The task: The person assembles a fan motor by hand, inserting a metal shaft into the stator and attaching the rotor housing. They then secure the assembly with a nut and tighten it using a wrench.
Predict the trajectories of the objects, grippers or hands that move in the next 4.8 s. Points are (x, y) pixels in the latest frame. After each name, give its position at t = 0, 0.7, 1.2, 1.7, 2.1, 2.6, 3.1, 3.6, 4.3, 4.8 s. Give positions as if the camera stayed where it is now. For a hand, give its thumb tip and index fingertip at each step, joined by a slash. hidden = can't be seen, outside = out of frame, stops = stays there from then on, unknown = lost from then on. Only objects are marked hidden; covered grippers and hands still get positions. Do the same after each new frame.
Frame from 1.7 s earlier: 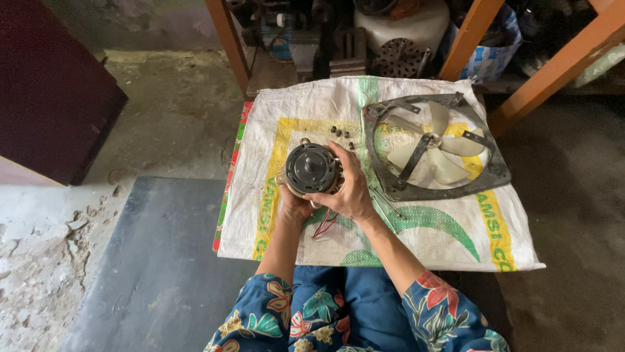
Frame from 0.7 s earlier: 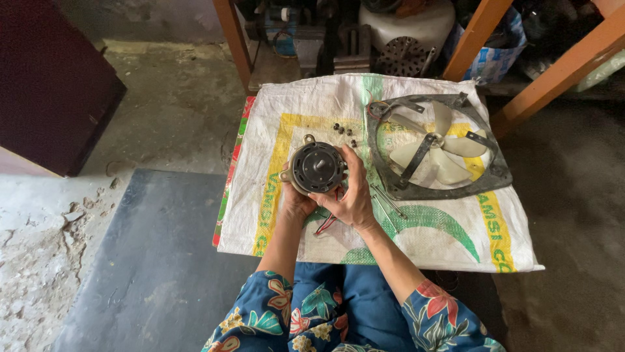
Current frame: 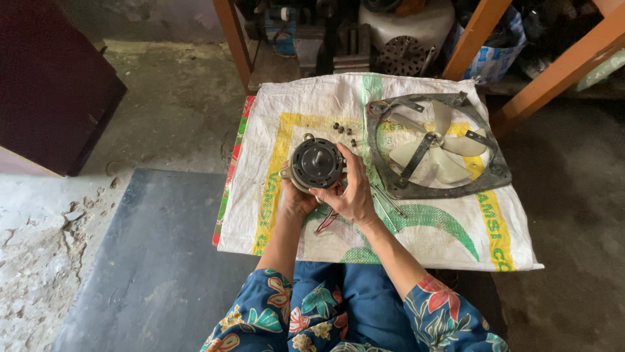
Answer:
left hand: (284, 160)/(315, 153) (281, 160)/(317, 152) (289, 160)/(318, 153) (290, 157)/(323, 152) (288, 157)/(324, 153) (294, 156)/(331, 154) (293, 156)/(328, 152) (293, 155)/(329, 151) (290, 157)/(321, 151) (291, 156)/(321, 150)
right hand: (311, 193)/(340, 144) (311, 187)/(341, 141) (306, 192)/(321, 136) (332, 171)/(335, 132) (332, 166)/(331, 136) (365, 126)/(338, 112) (371, 116)/(325, 101) (362, 115)/(321, 99) (324, 187)/(310, 136) (325, 194)/(311, 138)

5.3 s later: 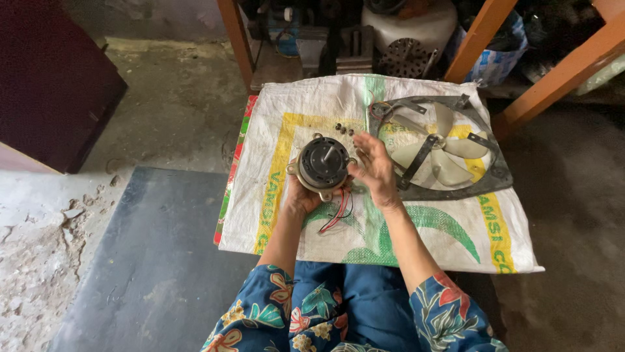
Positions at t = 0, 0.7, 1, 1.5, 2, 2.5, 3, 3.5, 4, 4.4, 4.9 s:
black round fan motor with shaft and wires: (322, 164) (327, 165) (328, 166) (333, 167) stops
left hand: (294, 155)/(332, 154) (301, 155)/(328, 153) (302, 154)/(331, 154) (304, 153)/(335, 153) (301, 151)/(335, 150) (283, 166)/(307, 172) (332, 178)/(326, 156) (330, 178)/(323, 152) (333, 179)/(326, 152) (332, 179)/(325, 150) (336, 184)/(330, 154)
right hand: (350, 172)/(361, 134) (357, 166)/(347, 154) (359, 169)/(350, 154) (359, 174)/(359, 153) (362, 174)/(362, 151) (361, 176)/(363, 151) (359, 180)/(365, 149) (358, 181)/(363, 148) (358, 181)/(366, 149) (358, 180)/(360, 153) (356, 182)/(362, 154)

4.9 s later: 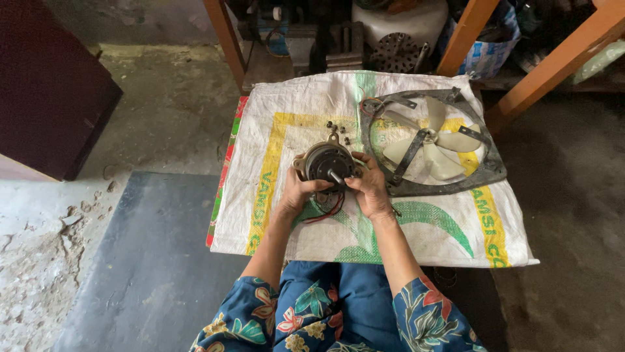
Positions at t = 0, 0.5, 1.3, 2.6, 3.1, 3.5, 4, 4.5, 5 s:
black round fan motor with shaft and wires: (329, 167) (331, 172) (332, 173) (342, 163) (339, 163) stops
left hand: (328, 184)/(322, 154) (330, 190)/(319, 155) (332, 197)/(320, 157) (332, 185)/(340, 136) (337, 187)/(325, 135) (333, 184)/(323, 138) stops
right hand: (349, 181)/(354, 153) (361, 153)/(344, 155) (358, 145)/(356, 169) (382, 155)/(364, 157) (379, 152)/(357, 151) (373, 154)/(355, 153) stops

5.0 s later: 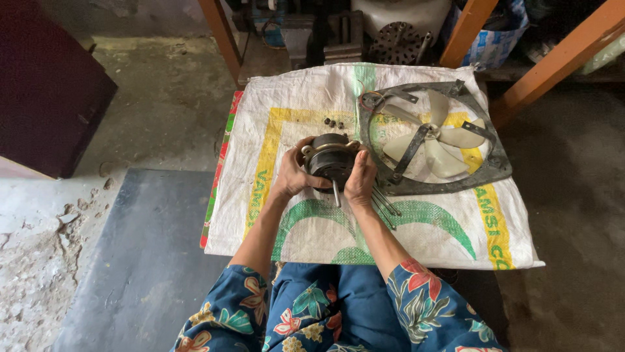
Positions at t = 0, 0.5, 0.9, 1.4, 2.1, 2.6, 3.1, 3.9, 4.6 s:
black round fan motor with shaft and wires: (330, 161) (330, 164) (331, 163) (331, 165) (334, 178) (337, 180) (331, 177) (335, 174) (326, 173)
left hand: (328, 186)/(318, 140) (328, 187)/(317, 141) (327, 184)/(318, 139) (320, 185)/(327, 138) (316, 196)/(340, 152) (327, 190)/(348, 155) (317, 199)/(291, 177) (340, 200)/(310, 161) (334, 208)/(307, 160)
right hand: (366, 152)/(347, 153) (366, 151)/(347, 157) (366, 149)/(347, 150) (350, 175)/(351, 144) (327, 203)/(354, 154) (323, 193)/(353, 157) (320, 196)/(352, 159) (333, 205)/(358, 166) (331, 172)/(345, 158)

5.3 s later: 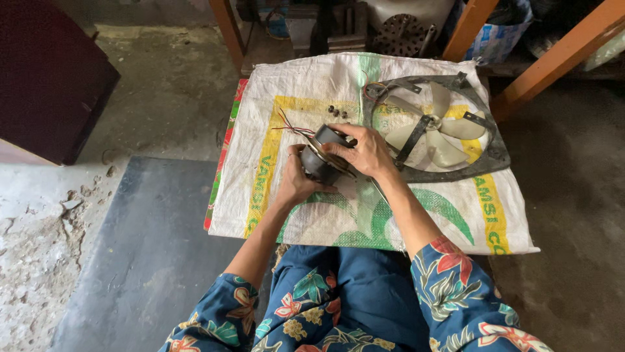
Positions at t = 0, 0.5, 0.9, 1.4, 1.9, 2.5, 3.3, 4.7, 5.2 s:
black round fan motor with shaft and wires: (325, 154) (326, 154) (329, 153) (326, 153) (345, 149) (346, 148) (335, 150) stops
left hand: (334, 188)/(304, 146) (339, 186)/(305, 147) (336, 185)/(309, 144) (335, 183)/(309, 146) (343, 175)/(319, 131) (328, 118)/(317, 121) (321, 149)/(334, 143) (319, 155)/(325, 141) (318, 155)/(323, 137)
right hand: (325, 150)/(331, 127) (334, 152)/(331, 132) (330, 153)/(330, 131) (326, 153)/(332, 132) (357, 147)/(349, 140) (376, 144)/(355, 134) (371, 141)/(340, 138) (348, 154)/(347, 149) (351, 154)/(349, 149)

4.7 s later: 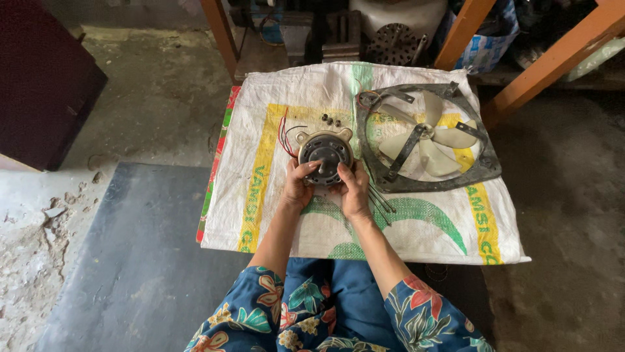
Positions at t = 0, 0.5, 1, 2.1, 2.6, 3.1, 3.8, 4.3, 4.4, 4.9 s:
black round fan motor with shaft and wires: (325, 158) (327, 158) (329, 159) (326, 158) (329, 158) (326, 158) (322, 159) (321, 159) (318, 159) (309, 160)
left hand: (313, 165)/(320, 151) (313, 165)/(318, 146) (319, 166)/(320, 149) (316, 164)/(318, 145) (318, 165)/(319, 145) (317, 164)/(320, 149) (311, 165)/(316, 148) (306, 166)/(315, 155) (302, 166)/(311, 156) (287, 167)/(296, 158)
right hand: (343, 165)/(341, 158) (346, 165)/(344, 159) (349, 163)/(345, 161) (352, 161)/(343, 162) (353, 161)/(345, 160) (351, 162)/(343, 161) (343, 163)/(340, 165) (338, 165)/(339, 167) (336, 167)/(337, 170) (371, 185)/(373, 181)

